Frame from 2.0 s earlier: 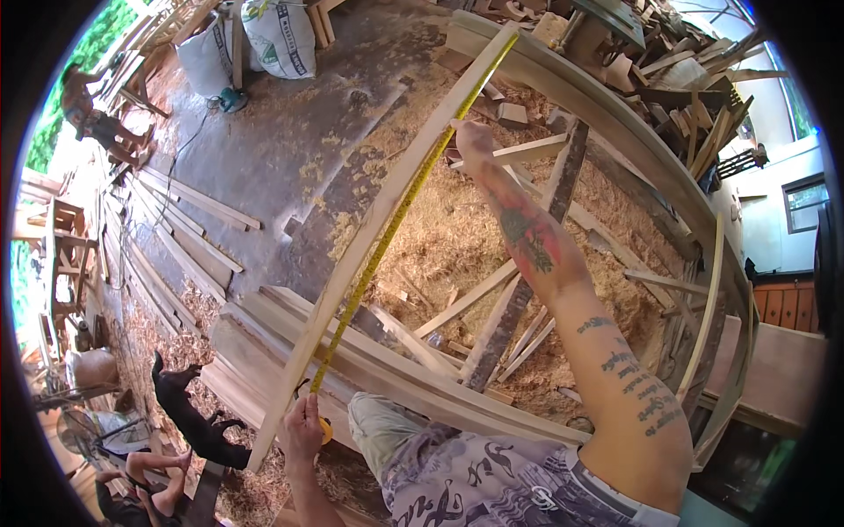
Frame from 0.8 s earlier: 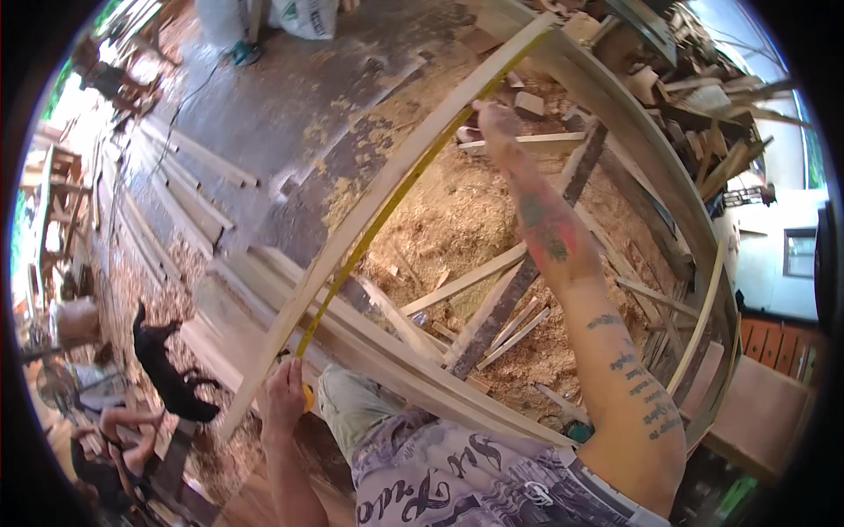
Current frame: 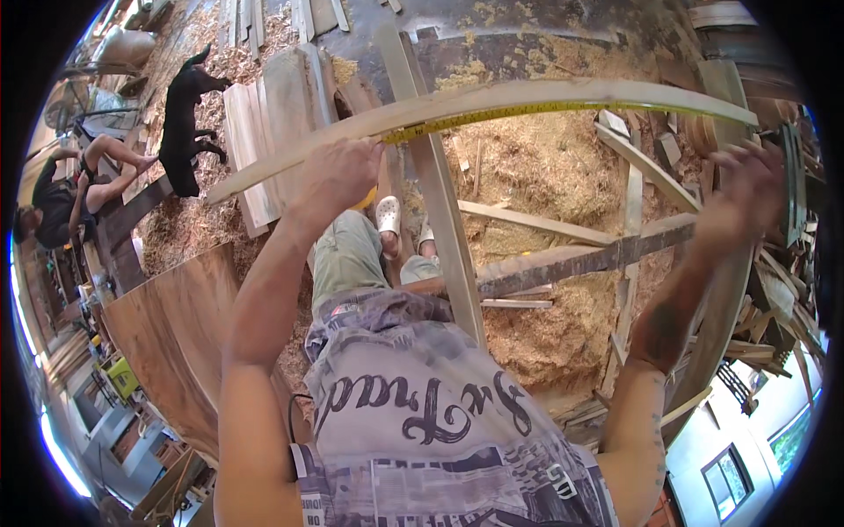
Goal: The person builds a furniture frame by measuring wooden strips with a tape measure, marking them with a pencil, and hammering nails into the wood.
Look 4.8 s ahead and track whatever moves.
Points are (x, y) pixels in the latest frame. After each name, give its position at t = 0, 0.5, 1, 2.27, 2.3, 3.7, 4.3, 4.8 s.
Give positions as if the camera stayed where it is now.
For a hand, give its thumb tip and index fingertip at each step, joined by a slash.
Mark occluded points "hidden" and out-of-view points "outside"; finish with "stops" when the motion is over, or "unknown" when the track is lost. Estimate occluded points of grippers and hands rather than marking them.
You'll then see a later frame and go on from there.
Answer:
yellow pencil: hidden hidden (511, 146) (476, 162) (480, 161) hidden (486, 148) (478, 147)
left hand: (383, 146)/(371, 156) (378, 145)/(366, 157) (380, 148)/(368, 158) (369, 148)/(355, 161) (369, 147)/(354, 160) (369, 157)/(365, 166) (384, 142)/(367, 157) (384, 144)/(366, 160)
right hand: (734, 157)/(737, 136) (531, 329)/(512, 274) (511, 143)/(497, 132) (451, 152)/(449, 144) (453, 150)/(453, 146) (676, 127)/(655, 116) (456, 144)/(449, 132) (449, 144)/(445, 128)

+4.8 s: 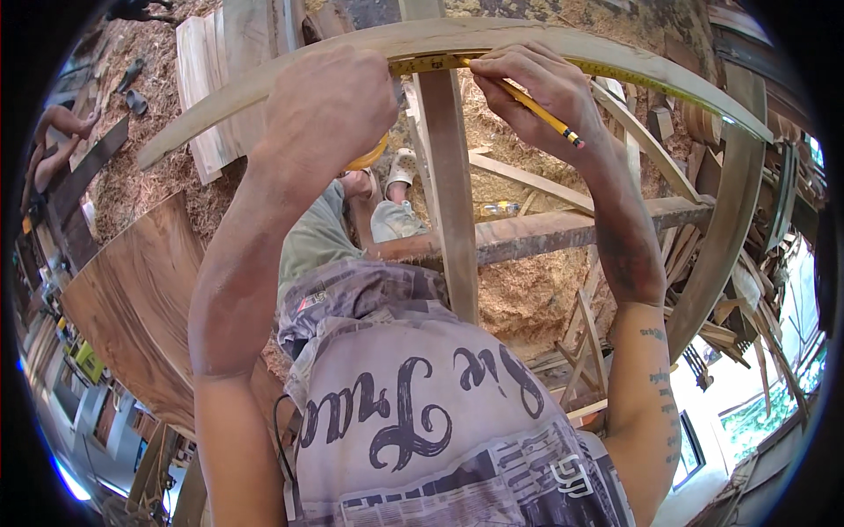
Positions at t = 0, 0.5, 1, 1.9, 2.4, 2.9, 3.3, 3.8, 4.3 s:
yellow tape measure: (369, 152) (370, 152) (370, 153) (362, 152) (367, 149) (368, 147) (367, 147) (362, 156) (362, 307)
yellow pencil: (525, 101) (524, 101) (522, 103) (518, 102) (644, 142) (628, 122) (649, 132) (650, 139) (581, 251)
left hand: (387, 75)/(355, 94) (386, 75)/(356, 96) (388, 73)/(356, 92) (388, 69)/(356, 83) (384, 69)/(353, 86) (387, 71)/(356, 92) (386, 72)/(354, 93) (396, 90)/(362, 108) (418, 266)/(397, 250)
right hand: (483, 88)/(485, 66) (479, 84)/(480, 64) (477, 87)/(477, 65) (474, 78)/(468, 64) (623, 92)/(617, 75) (642, 103)/(625, 95) (634, 79)/(628, 74) (633, 84)/(626, 78) (581, 198)/(543, 191)

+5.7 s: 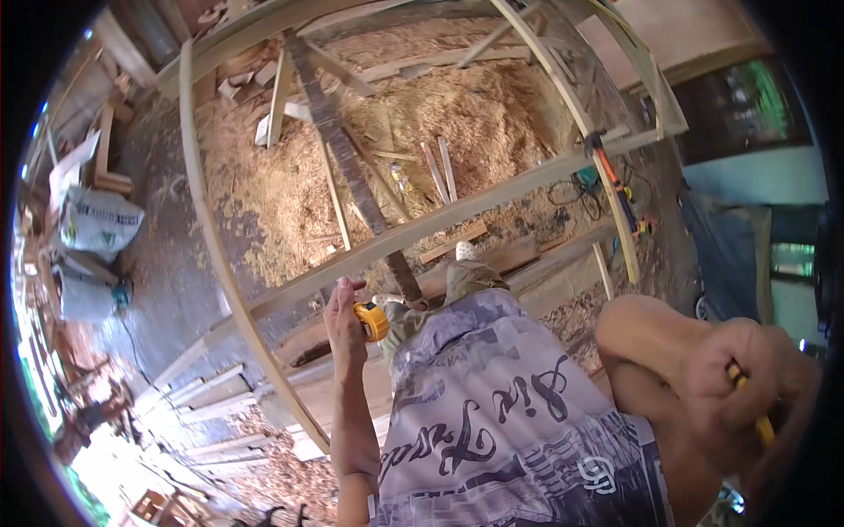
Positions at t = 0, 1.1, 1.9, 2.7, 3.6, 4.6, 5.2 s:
yellow tape measure: (371, 321) (544, 224) (532, 262) (543, 263) hidden hidden hidden
left hand: (342, 280)/(364, 285) (535, 183)/(529, 191) (515, 279)/(503, 275) (531, 266)/(525, 267) (536, 256)/(530, 258) (506, 173)/(524, 159) (554, 202)/(553, 194)
right hand: (756, 390)/(762, 379) (760, 230)/(753, 224) (534, 248)/(525, 246) (545, 249)/(532, 255) (520, 245)/(514, 245) (540, 195)/(540, 189) (573, 181)/(570, 169)

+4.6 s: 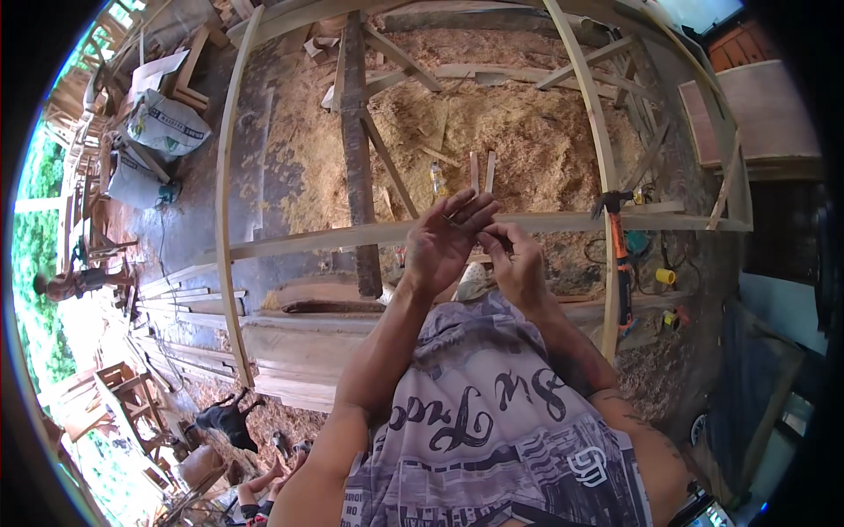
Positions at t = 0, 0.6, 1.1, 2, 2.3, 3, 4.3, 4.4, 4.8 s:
orange and black claw hammer: (620, 253) (620, 253) (625, 233) (311, 257) (300, 254) (338, 266) (349, 264) stops
left hand: (446, 202)/(473, 193) (506, 252)/(511, 243) (265, 266)/(266, 263) (226, 247)/(227, 243) (228, 247)/(229, 243) (216, 248)/(224, 249) (213, 285)/(220, 285) (213, 268)/(220, 267) (224, 249)/(225, 247)
right hand: (485, 238)/(490, 232) (544, 236)/(550, 222) (617, 224)/(631, 221) (294, 268)/(308, 257) (279, 258)/(298, 258) (312, 273)/(329, 269) (324, 276)/(338, 263) (326, 273)/(340, 269) (325, 276)/(340, 274)

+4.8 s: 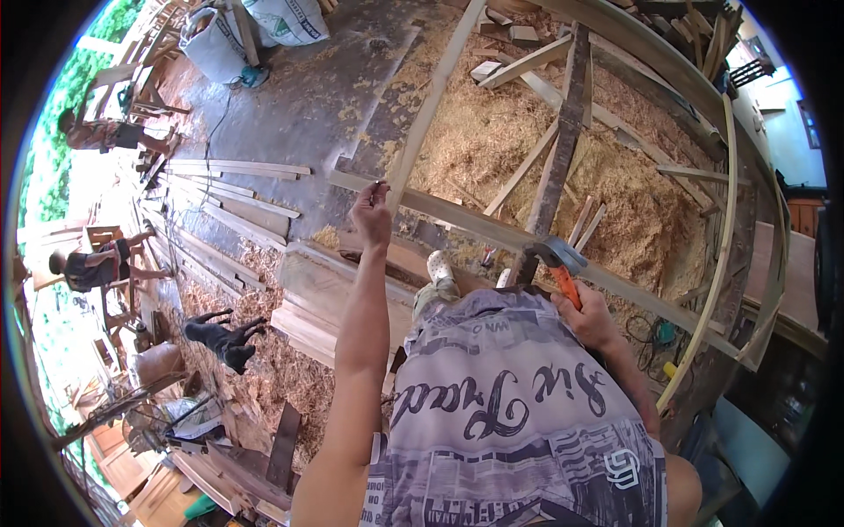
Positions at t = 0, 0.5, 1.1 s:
orange and black claw hammer: (571, 292) (543, 279) (522, 267)
right hand: (557, 297)/(564, 298) (540, 279)/(540, 282) (518, 275)/(522, 261)

